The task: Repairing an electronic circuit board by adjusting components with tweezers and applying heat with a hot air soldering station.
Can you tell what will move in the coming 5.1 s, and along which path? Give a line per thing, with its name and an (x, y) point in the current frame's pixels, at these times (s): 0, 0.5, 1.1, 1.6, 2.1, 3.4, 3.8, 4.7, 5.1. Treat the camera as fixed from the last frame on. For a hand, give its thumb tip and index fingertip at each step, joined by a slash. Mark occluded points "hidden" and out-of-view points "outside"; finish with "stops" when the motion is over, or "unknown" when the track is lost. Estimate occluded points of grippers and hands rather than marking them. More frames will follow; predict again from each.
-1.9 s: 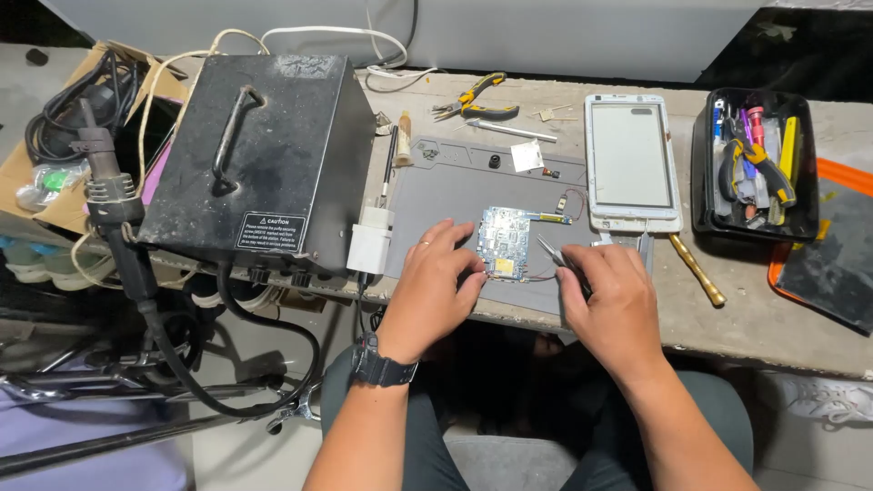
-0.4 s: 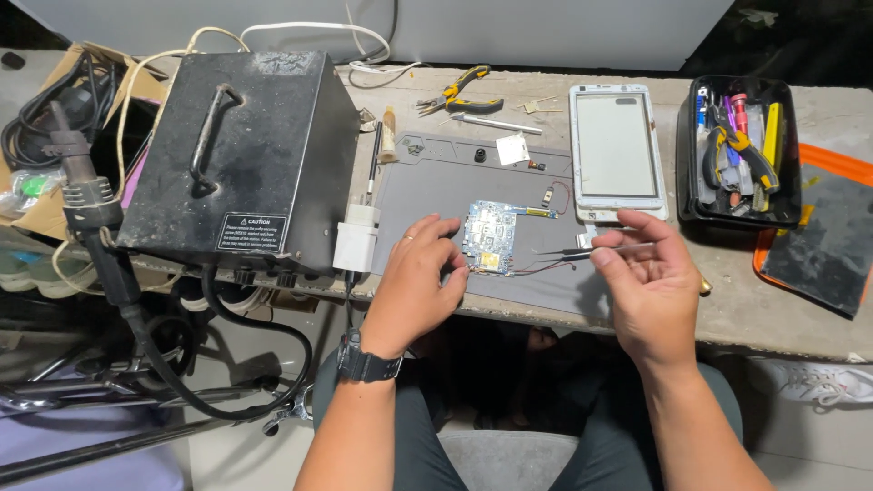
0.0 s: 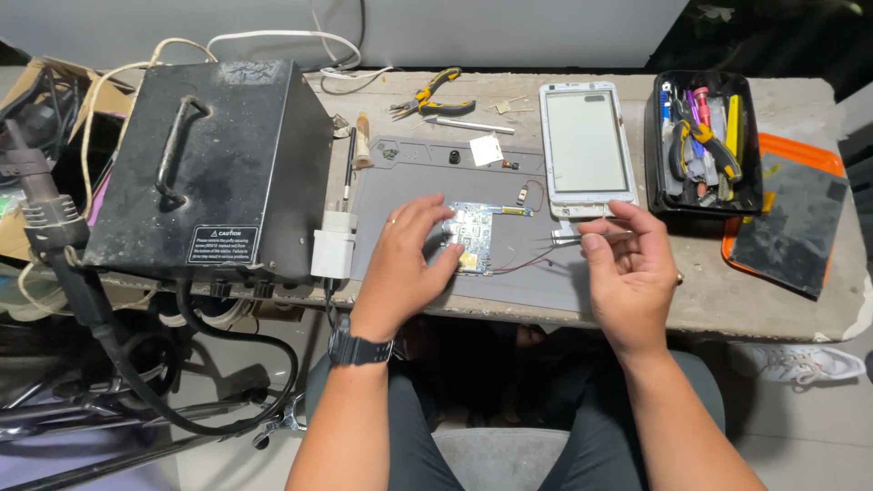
blue circuit board with wires: (469, 237) (466, 235) (454, 255) (453, 239) (434, 249) (508, 233) (531, 231) (499, 255) (503, 257)
metal tweezers: (576, 237) (593, 244) (577, 240) (546, 226) (572, 238) hidden hidden (535, 228) (535, 228)
left hand: (459, 248)/(452, 217) (470, 254)/(460, 185) (437, 227)/(428, 197) (425, 248)/(413, 206) (399, 246)/(394, 208) (491, 267)/(467, 252) (424, 241)/(421, 245) (445, 217)/(447, 215) (453, 221)/(457, 212)
right hand: (589, 233)/(613, 204) (591, 242)/(610, 220) (579, 237)/(599, 217) (562, 233)/(574, 214) (589, 235)/(582, 216) (535, 241)/(537, 220) (561, 235)/(562, 217) (530, 251)/(526, 238) (514, 151)/(510, 147)

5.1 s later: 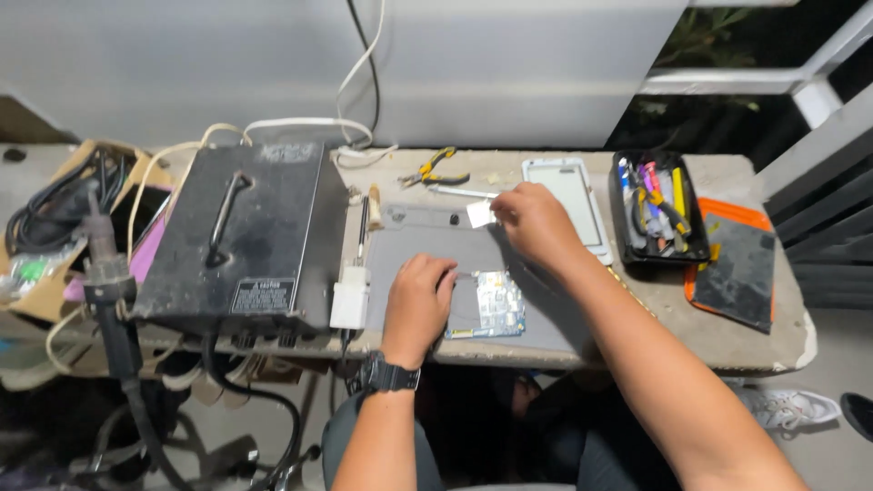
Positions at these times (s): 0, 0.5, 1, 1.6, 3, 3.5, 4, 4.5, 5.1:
small square metal shield plate: (480, 214) (477, 215) (481, 195) (477, 249) (473, 273) stops
left hand: (452, 273)/(455, 266) (451, 275)/(455, 266) (451, 276)/(453, 266) (454, 271)/(462, 265) (521, 339)/(506, 320) (516, 358)/(503, 319) (523, 358)/(504, 315) (525, 356)/(507, 318) (468, 309)/(464, 300)
right hand: (501, 214)/(497, 211) (488, 211)/(477, 211) (497, 193)/(495, 194) (476, 239)/(474, 245) (515, 297)/(506, 294) (508, 301)/(500, 297) (507, 300)/(500, 299) (508, 302)/(501, 300) (513, 299)/(506, 293)

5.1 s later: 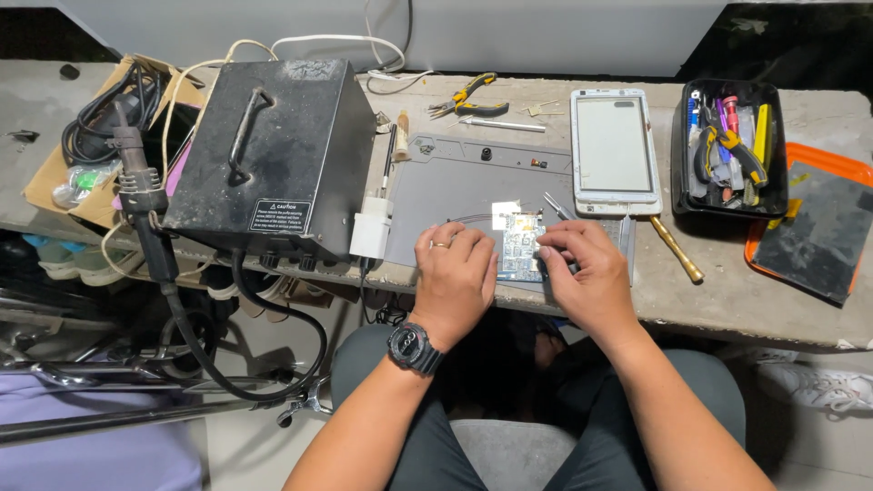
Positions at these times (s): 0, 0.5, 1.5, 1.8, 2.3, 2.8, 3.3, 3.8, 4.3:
metal tweezers: (561, 210) (561, 210) (561, 210) (561, 210) (566, 222) (557, 225) (535, 219) (448, 207) (448, 219)
left hand: (496, 253)/(492, 243) (500, 249)/(504, 242) (555, 281)/(548, 261) (553, 283)/(545, 263) (543, 291)/(540, 279) (498, 275)/(496, 265) (503, 260)/(506, 248) (474, 211)/(481, 215) (458, 222)/(464, 214)
right hand: (545, 246)/(538, 239) (542, 254)/(536, 249) (617, 248)/(611, 241) (628, 252)/(624, 247) (575, 243)/(572, 226) (577, 246)/(578, 227) (559, 235)/(556, 217) (503, 256)/(505, 239) (500, 254)/(492, 250)

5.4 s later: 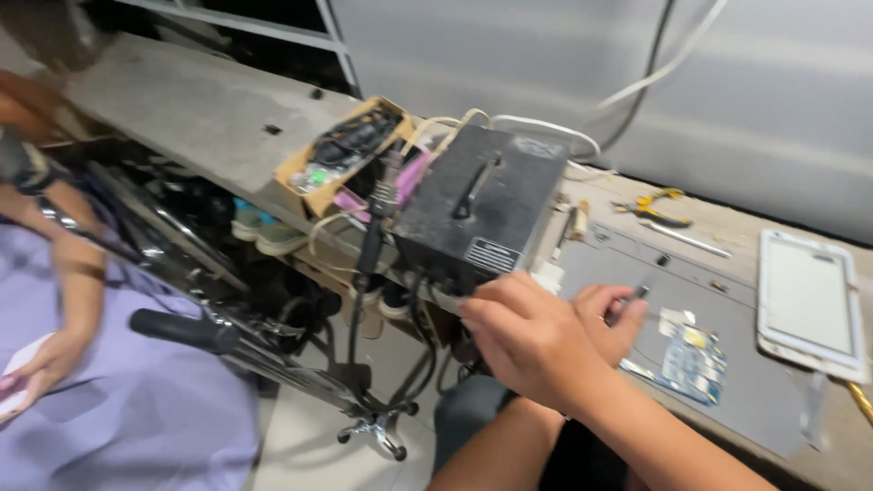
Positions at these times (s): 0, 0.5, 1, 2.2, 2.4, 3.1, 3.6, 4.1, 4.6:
metal tweezers: (632, 299) (633, 303) (631, 304) (626, 302) (632, 302) (620, 276) (626, 289) (589, 283) (449, 304)
black hot air gun with hose: (377, 225) (381, 218) (378, 200) (767, 235) (802, 292) (829, 293) (844, 300) (818, 291) (672, 331)
left hand: (640, 305)/(633, 292) (644, 308)/(639, 296) (640, 310)/(637, 295) (615, 290)/(614, 290) (631, 294)/(625, 293) (616, 272)/(631, 271) (631, 288)/(639, 286) (593, 294)/(598, 322) (483, 317)/(462, 328)
right hand: (476, 315)/(463, 305) (369, 288)/(357, 278) (357, 262)/(352, 261) (775, 207)/(812, 160) (861, 278)/outside outside outside (840, 277)/outside (658, 338)/(704, 283)

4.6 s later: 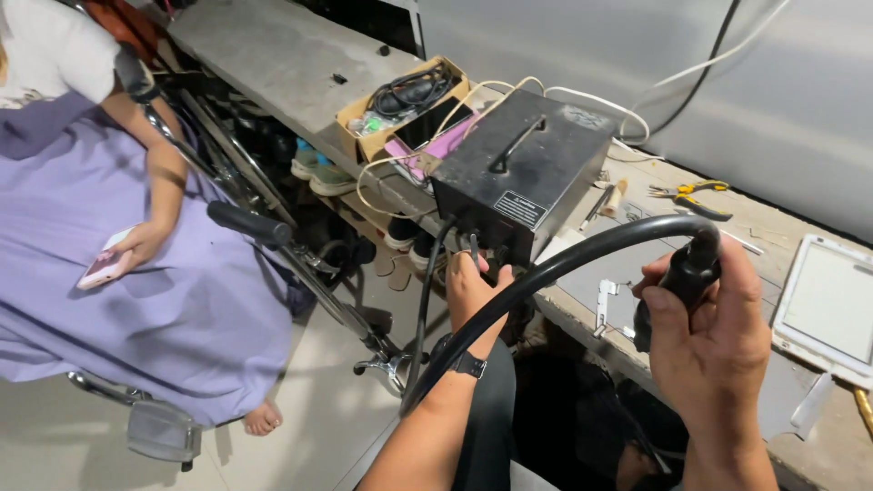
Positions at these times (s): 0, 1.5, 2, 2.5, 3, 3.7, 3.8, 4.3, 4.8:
metal tweezers: (475, 251) (664, 259) (655, 282) (651, 286) stops
black hot air gun with hose: (675, 289) (829, 264) (824, 267) (823, 273) (822, 273) stops
left hand: (505, 270)/(483, 275) (675, 275)/(678, 260) (658, 291)/(667, 289) (658, 296)/(660, 292) (663, 300)/(665, 296) stops
right hand: (660, 291)/(712, 241) (828, 257)/outside (817, 258)/outside (817, 261)/outside (818, 263)/outside (812, 263)/outside (811, 263)/outside (807, 263)/outside (807, 264)/outside

